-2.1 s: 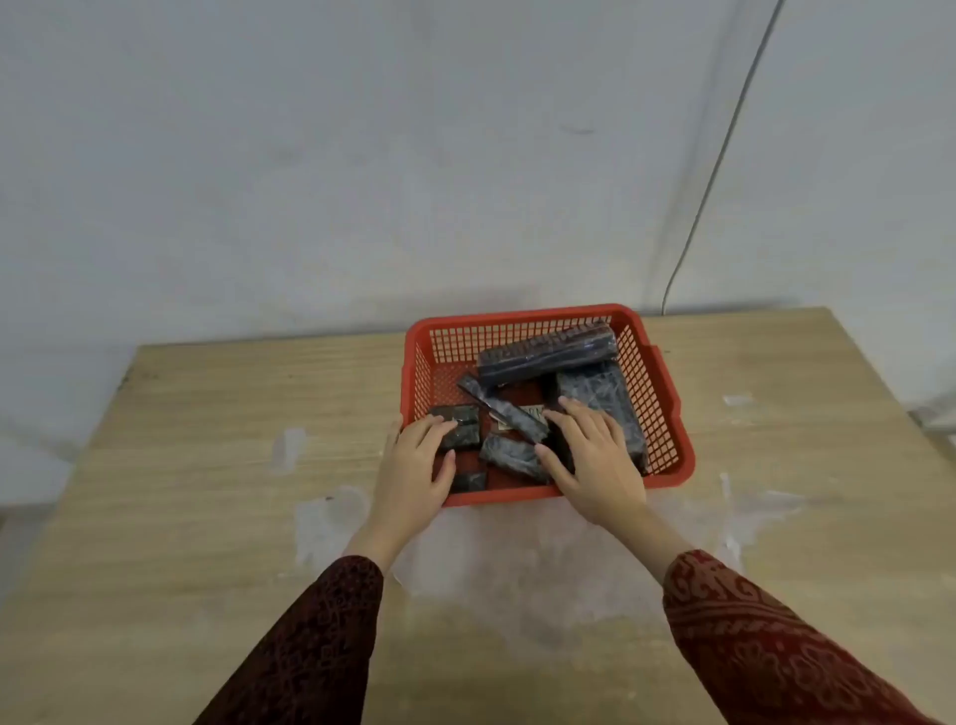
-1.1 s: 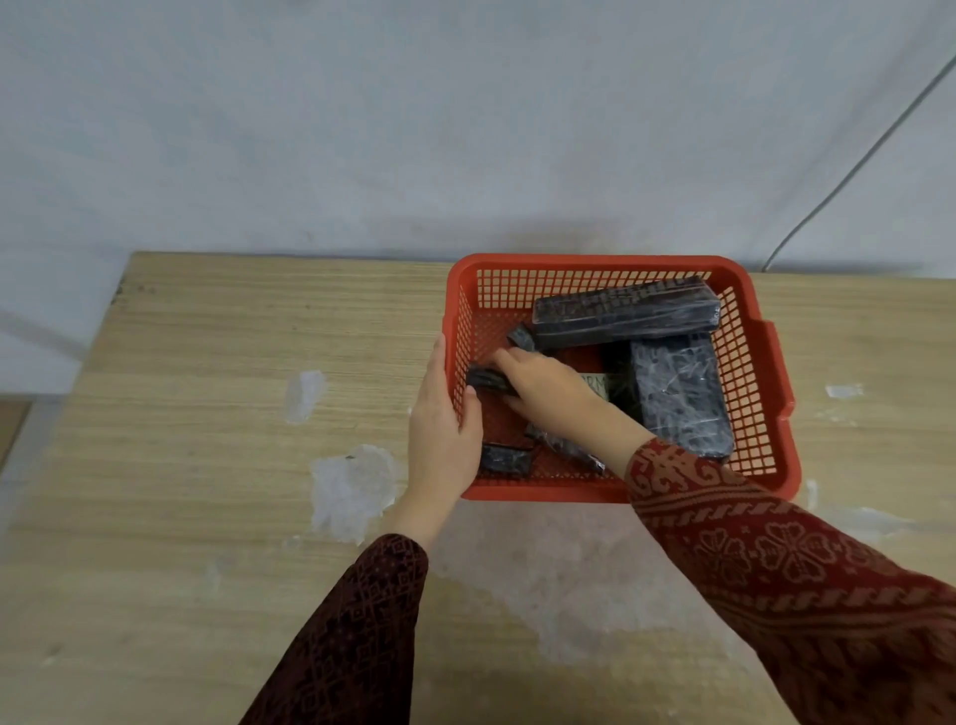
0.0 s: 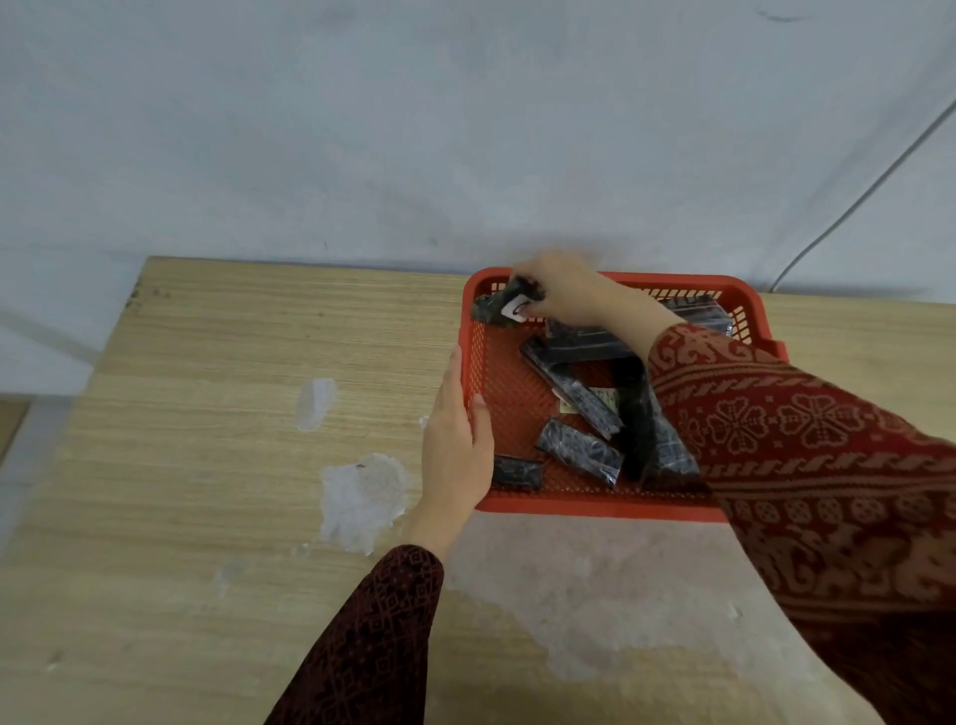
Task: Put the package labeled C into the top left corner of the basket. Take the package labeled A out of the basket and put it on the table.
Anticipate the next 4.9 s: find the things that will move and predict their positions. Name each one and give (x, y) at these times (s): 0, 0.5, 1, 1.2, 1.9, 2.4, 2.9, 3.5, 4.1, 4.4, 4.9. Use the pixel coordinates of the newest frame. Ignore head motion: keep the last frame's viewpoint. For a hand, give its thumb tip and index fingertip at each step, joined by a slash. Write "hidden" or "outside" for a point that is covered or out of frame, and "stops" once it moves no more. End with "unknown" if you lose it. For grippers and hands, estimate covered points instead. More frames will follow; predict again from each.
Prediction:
small dark greenish package labeled C: (505, 303) (512, 321) (516, 331) (506, 342) (505, 340) (516, 341) stops
long flat black package labeled A: (635, 330) (635, 330) (635, 330) (635, 330) (635, 330) (635, 330) (668, 327) (405, 408) (403, 455) (392, 453) (392, 453)
small slim black package labeled A: hidden hidden hidden hidden hidden hidden hidden (604, 356) (604, 356) (604, 356) (585, 355)
left hand: (479, 394)/(454, 345) (472, 391)/(454, 345) (471, 392)/(454, 345) (471, 392)/(454, 344) (474, 395)/(457, 346) (564, 387)/(562, 340) (618, 348)/(629, 305) (375, 427)/(363, 385) (372, 459)/(360, 426) (502, 399)/(502, 364) (503, 403)/(495, 360)
right hand: (526, 314)/(519, 301) (534, 314)/(520, 310) (533, 315)/(507, 310) (519, 320)/(507, 306) (516, 350)/(514, 320) (680, 433)/(695, 400) (685, 452)/(683, 443) (633, 458)/(668, 427) (636, 459)/(668, 427) (634, 464)/(666, 426) (603, 375)/(591, 343)

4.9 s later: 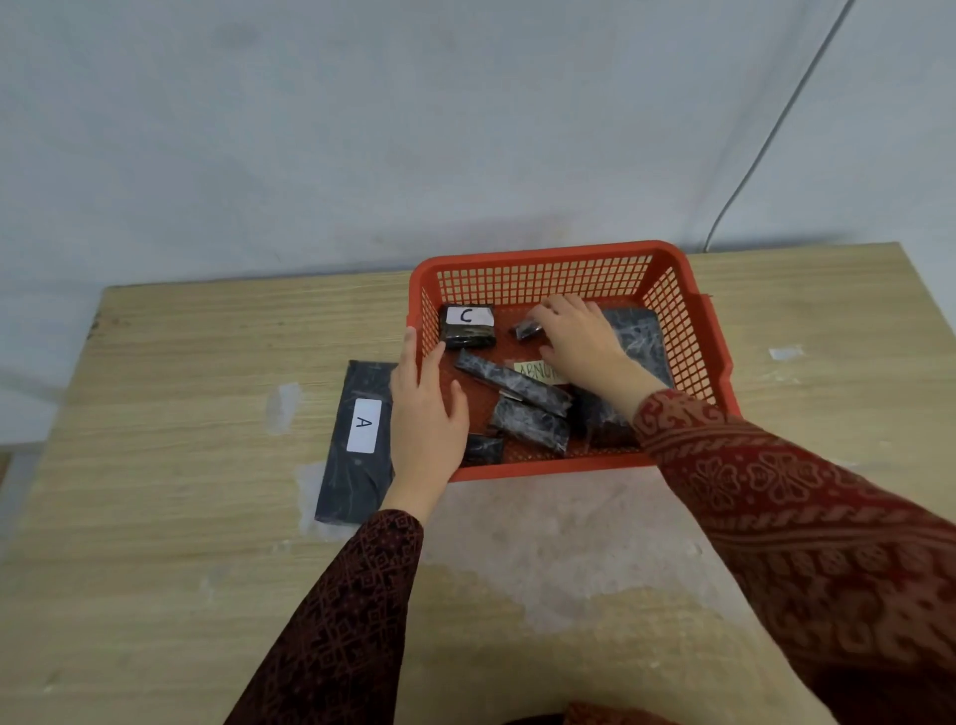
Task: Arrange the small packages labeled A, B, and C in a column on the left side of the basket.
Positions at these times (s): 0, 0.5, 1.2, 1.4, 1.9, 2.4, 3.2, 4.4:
small slim black package labeled A: (529, 329) (515, 322) (498, 357) (476, 357) stops
thin black stick package labeled B: (512, 383) (512, 383) (512, 383) (512, 383) (494, 386) (497, 374) (508, 443) (511, 451)
small gray-black package with wide C label: (530, 425) (530, 425) (530, 425) (530, 425) (530, 425) (530, 425) (530, 425) (508, 381)
left hand: (454, 380)/(442, 342) (447, 379)/(445, 348) (446, 379)/(448, 359) (445, 379)/(449, 361) (445, 380)/(453, 370) (441, 375)/(440, 346) (429, 373)/(414, 338) (436, 374)/(412, 337)
right hand: (550, 346)/(536, 318) (518, 336)/(501, 311) (517, 364)/(511, 343) (498, 370)/(495, 339) (539, 401)/(524, 374) (539, 383)/(531, 371) (555, 431)/(531, 418) (520, 391)/(519, 372)

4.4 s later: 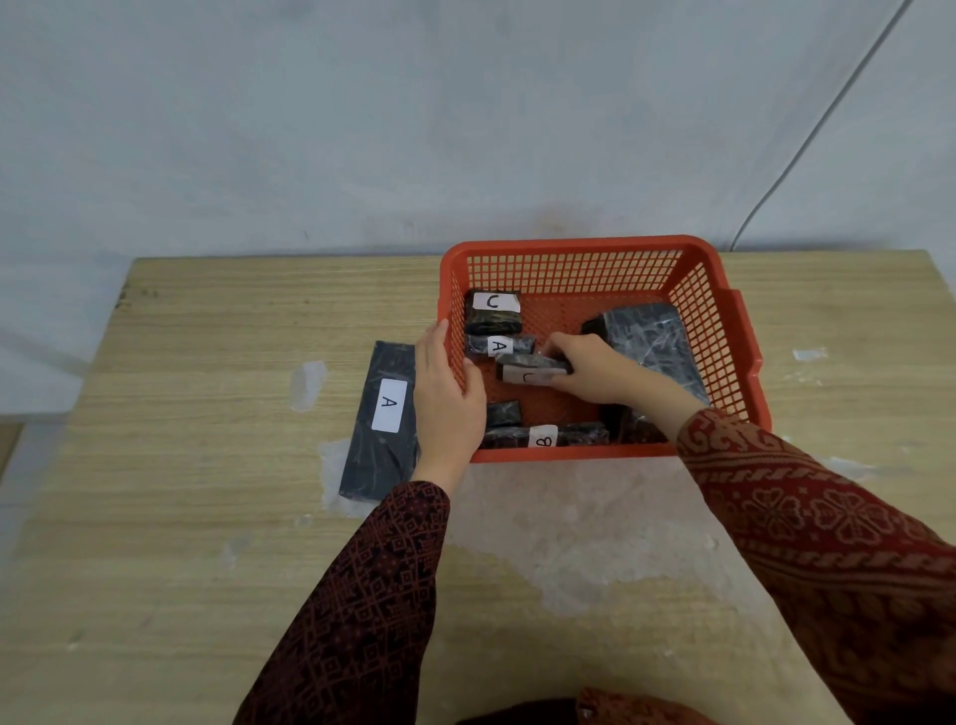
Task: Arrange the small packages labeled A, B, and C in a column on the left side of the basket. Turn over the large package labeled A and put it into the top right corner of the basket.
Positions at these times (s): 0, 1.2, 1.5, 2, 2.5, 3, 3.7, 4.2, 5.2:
small gray-black package with wide C label: (532, 369) (506, 372) stops
large black wrapped package labeled A: (650, 359) (650, 359) (650, 359) (650, 359) (650, 359) (650, 359) (660, 368) (670, 368) (796, 373)
left hand: (466, 357)/(444, 320) (461, 364)/(442, 321) (462, 362)/(442, 319) (464, 360)/(443, 320) (462, 360)/(442, 320) (467, 363)/(445, 319) (508, 382)/(518, 347) (596, 358)/(671, 318) (814, 368)/(755, 291)
right hand: (545, 379)/(543, 360) (520, 403)/(484, 399) (508, 409)/(494, 394) (521, 406)/(520, 394) (507, 410)/(519, 395) (530, 419)/(529, 410) (626, 408)/(684, 348) (639, 397)/(684, 345) (824, 372)/(815, 288)

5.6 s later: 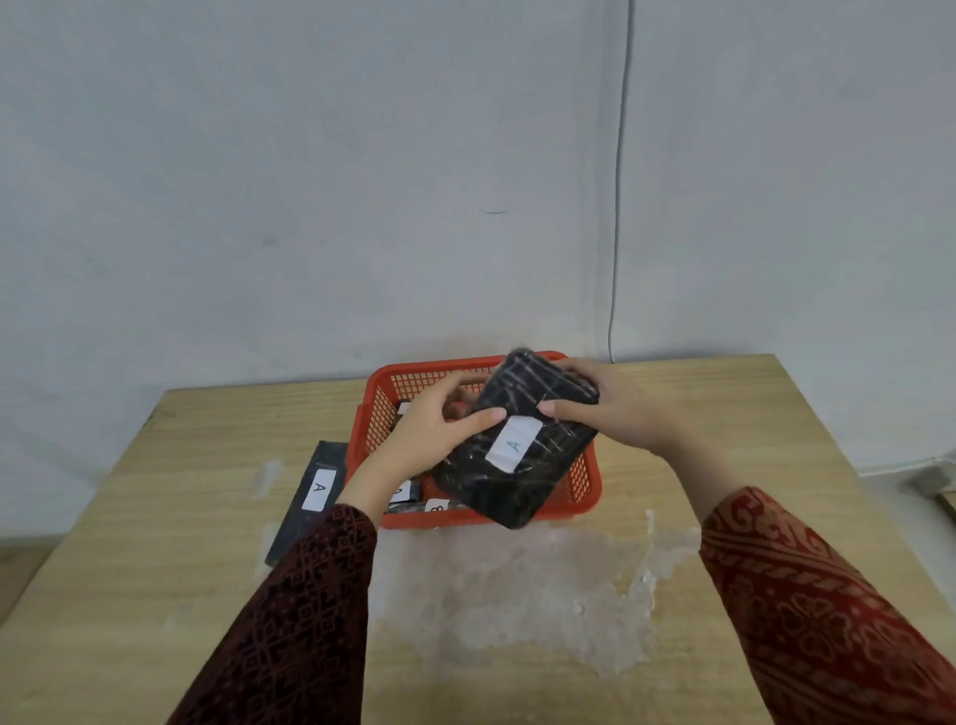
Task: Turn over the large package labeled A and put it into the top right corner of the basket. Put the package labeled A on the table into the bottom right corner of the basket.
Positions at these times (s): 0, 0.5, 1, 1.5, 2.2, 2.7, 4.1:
long flat black package labeled A: (311, 501) (311, 501) (311, 501) (311, 501) (314, 505) (312, 511) (499, 461)
large black wrapped package labeled A: (517, 439) (504, 428) (500, 404) stops
left hand: (504, 412)/(496, 382) (461, 405)/(447, 417) (507, 430)/(462, 395) (456, 423)/(449, 402) (308, 488)/(305, 449) (329, 488)/(338, 441) (469, 486)/(439, 449)
right hand: (538, 411)/(537, 376) (533, 425)/(558, 407) (523, 441)/(532, 397) (487, 476)/(484, 445) (345, 605)/(348, 585) (303, 568)/(324, 567) (532, 479)/(548, 444)

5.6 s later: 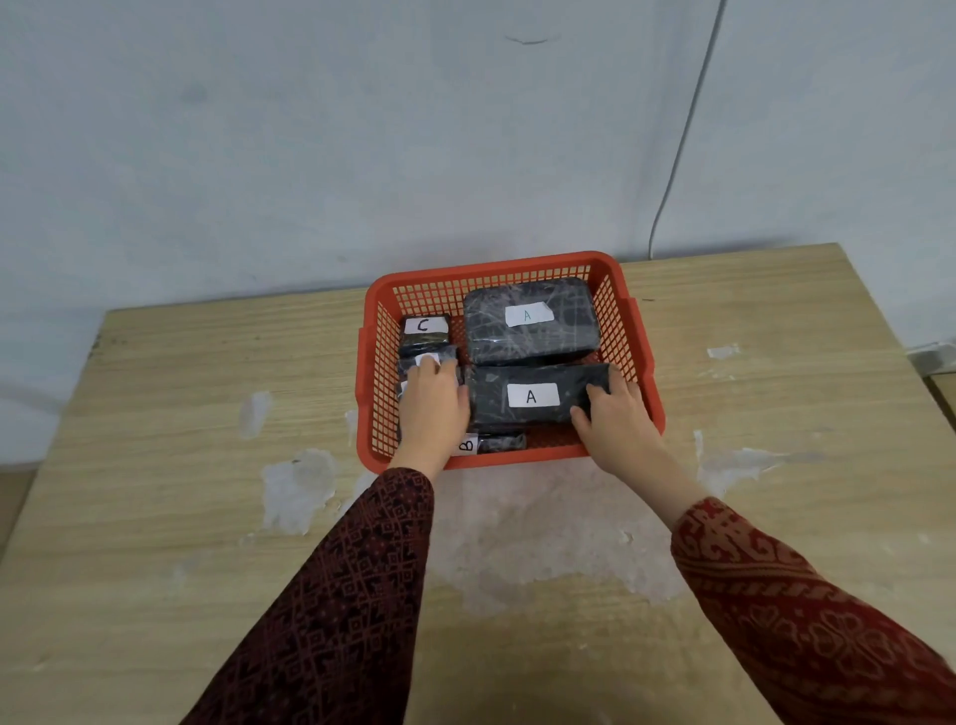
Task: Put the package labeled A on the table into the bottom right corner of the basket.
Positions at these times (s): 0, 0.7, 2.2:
left hand: (466, 388)/(451, 361) (416, 398)/(430, 376) (455, 421)/(452, 420)
right hand: (576, 407)/(593, 387) (551, 425)/(542, 385) (535, 420)/(537, 379)

